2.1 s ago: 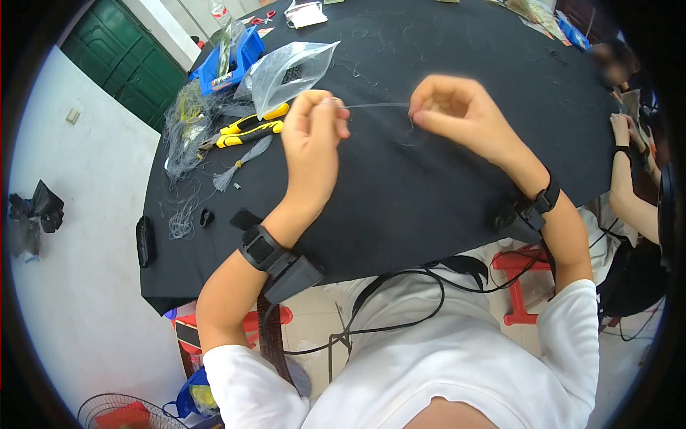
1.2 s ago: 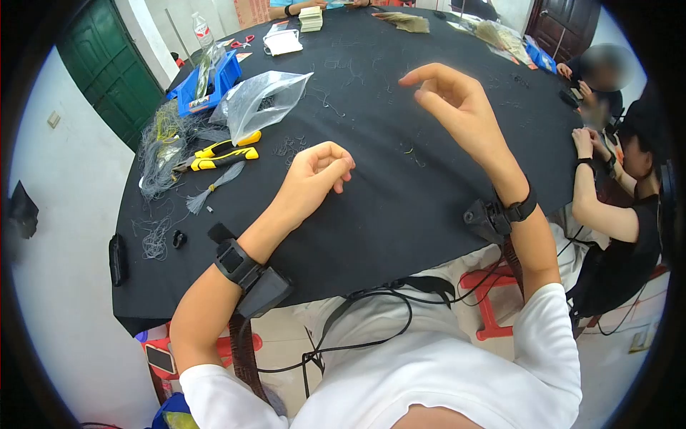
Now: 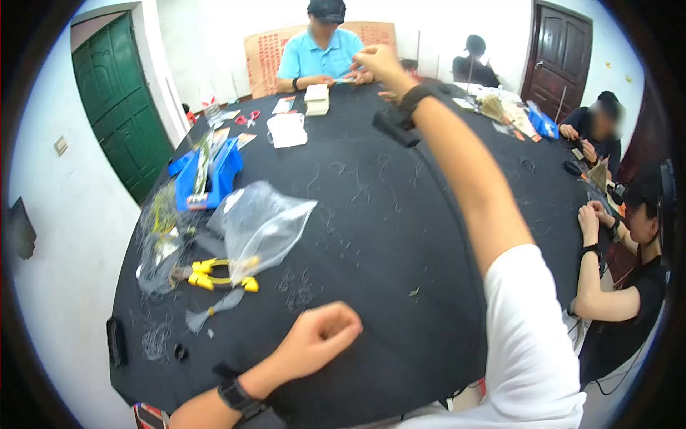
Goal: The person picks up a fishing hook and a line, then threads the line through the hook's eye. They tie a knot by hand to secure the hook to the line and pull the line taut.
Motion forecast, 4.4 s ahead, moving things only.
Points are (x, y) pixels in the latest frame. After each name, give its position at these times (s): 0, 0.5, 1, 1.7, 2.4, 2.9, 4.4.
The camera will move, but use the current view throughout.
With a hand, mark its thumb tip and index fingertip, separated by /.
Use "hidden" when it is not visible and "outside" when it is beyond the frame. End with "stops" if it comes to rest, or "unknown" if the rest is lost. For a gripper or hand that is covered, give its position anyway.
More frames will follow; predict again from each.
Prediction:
gray fishing line: hidden hidden hidden hidden (344, 300) (345, 303) (400, 327)
left hand: (356, 329)/(355, 331) (361, 333)/(360, 336) (354, 336)/(354, 339) (357, 334)/(357, 335) outside unknown
right hand: (353, 59)/(352, 62) (436, 127)/(437, 125) (531, 169)/(524, 164) (524, 229)/(525, 223) (418, 242)/(419, 248) (421, 245)/(422, 249) (408, 290)/(405, 288)

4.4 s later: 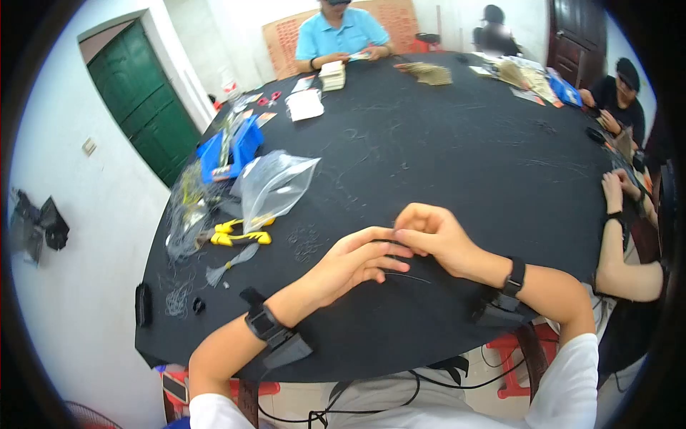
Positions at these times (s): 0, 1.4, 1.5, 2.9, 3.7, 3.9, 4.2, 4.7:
gray fishing line: (392, 272) (380, 278) (380, 279) (357, 276) (356, 278) (356, 278) (355, 279) (368, 275)
small dark fishing hook: hidden hidden hidden hidden (315, 230) (317, 231) (322, 231) (357, 248)
left hand: (387, 244)/(402, 237) (388, 254)/(398, 265) (387, 253)/(395, 263) (308, 244)/(305, 240) (314, 228)/(313, 228) (316, 230)/(315, 227) (322, 232)/(324, 220) (352, 251)/(354, 229)
right hand: (398, 232)/(398, 232) (394, 254)/(393, 251) (395, 249)/(395, 247) (422, 203)/(418, 205) (419, 205)/(416, 208) (418, 205)/(416, 208) (412, 213)/(408, 214) (372, 239)/(373, 238)

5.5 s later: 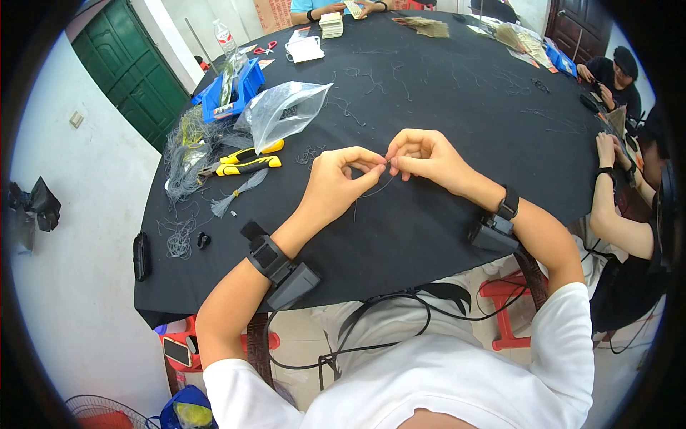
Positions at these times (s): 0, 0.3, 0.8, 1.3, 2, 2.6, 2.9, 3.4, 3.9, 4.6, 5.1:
gray fishing line: (382, 188) (383, 187) (378, 187) (380, 201) (374, 202) stops
left hand: (377, 170)/(380, 163) (379, 172)/(381, 163) (372, 158)/(379, 137) (382, 164)/(389, 171) (383, 168)/(385, 169) (379, 163)/(381, 165) (380, 164)/(382, 166) (380, 159)/(380, 164) stops

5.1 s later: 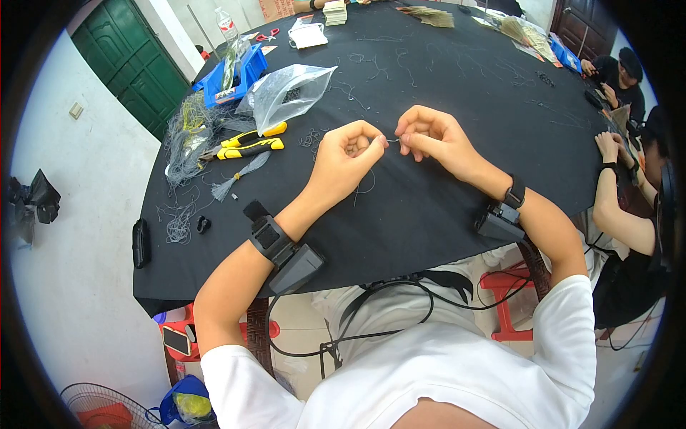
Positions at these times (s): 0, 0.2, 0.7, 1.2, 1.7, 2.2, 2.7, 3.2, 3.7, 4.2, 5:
gray fishing line: (374, 181) (374, 181) (374, 181) (374, 181) (374, 181) (374, 181) (373, 181) (381, 160) (409, 146) (420, 127) (406, 96)
small dark fishing hook: (391, 140) (391, 141) (391, 140) (391, 141) (390, 141) (389, 140) (389, 139) (402, 151) (417, 167) (412, 180) (396, 142)
right hand: (406, 137)/(399, 134) (407, 136)/(399, 135) (406, 133)/(398, 135) (404, 136)/(398, 135) (407, 136)/(398, 134) (409, 134)/(400, 132) (408, 135)/(399, 134) (400, 154)/(378, 139) (413, 124)/(401, 122) (445, 89)/(437, 83) (426, 103)/(418, 103)

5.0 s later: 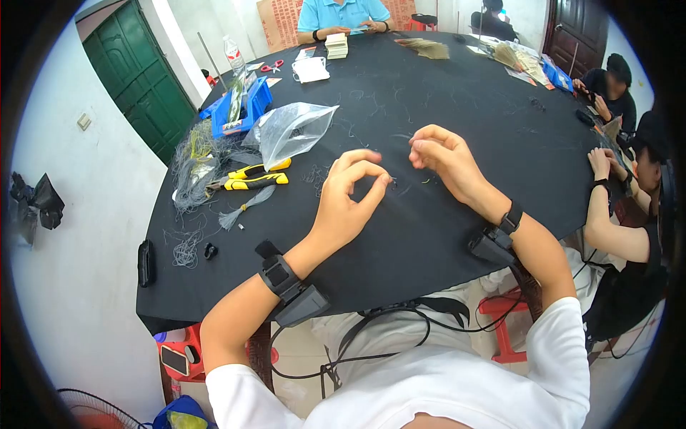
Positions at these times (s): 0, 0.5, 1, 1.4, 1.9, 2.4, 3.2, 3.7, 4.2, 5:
gray fishing line: (401, 137) (399, 204) (404, 203) (402, 209) (402, 206) (399, 207) (403, 212) (405, 210) (403, 209) (400, 206)
right hand: (419, 143)/(413, 143) (408, 169)/(403, 171) (410, 176)/(401, 181) (407, 183)/(392, 184) (399, 180)/(396, 181) (396, 180)/(394, 183) (398, 186)/(393, 184) (399, 180)/(398, 183) (402, 172)/(399, 177) (408, 168)/(398, 168)

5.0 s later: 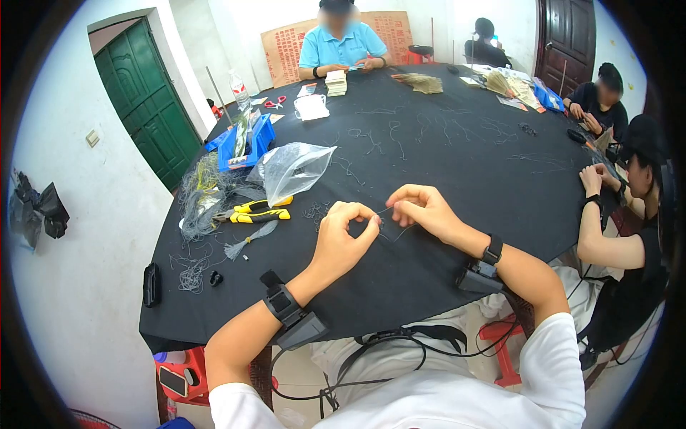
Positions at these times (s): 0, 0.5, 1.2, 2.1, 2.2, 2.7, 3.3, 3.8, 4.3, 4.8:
gray fishing line: (391, 239) (390, 240) (388, 239) (384, 236) (385, 235) (386, 237) (383, 218) (383, 219) (383, 222) (382, 229)
right hand: (398, 204)/(390, 205) (395, 215)/(385, 212) (391, 213)/(385, 212) (390, 219)/(386, 221) (389, 220)/(385, 222) (393, 209)/(389, 210) (393, 215)/(390, 217) stops

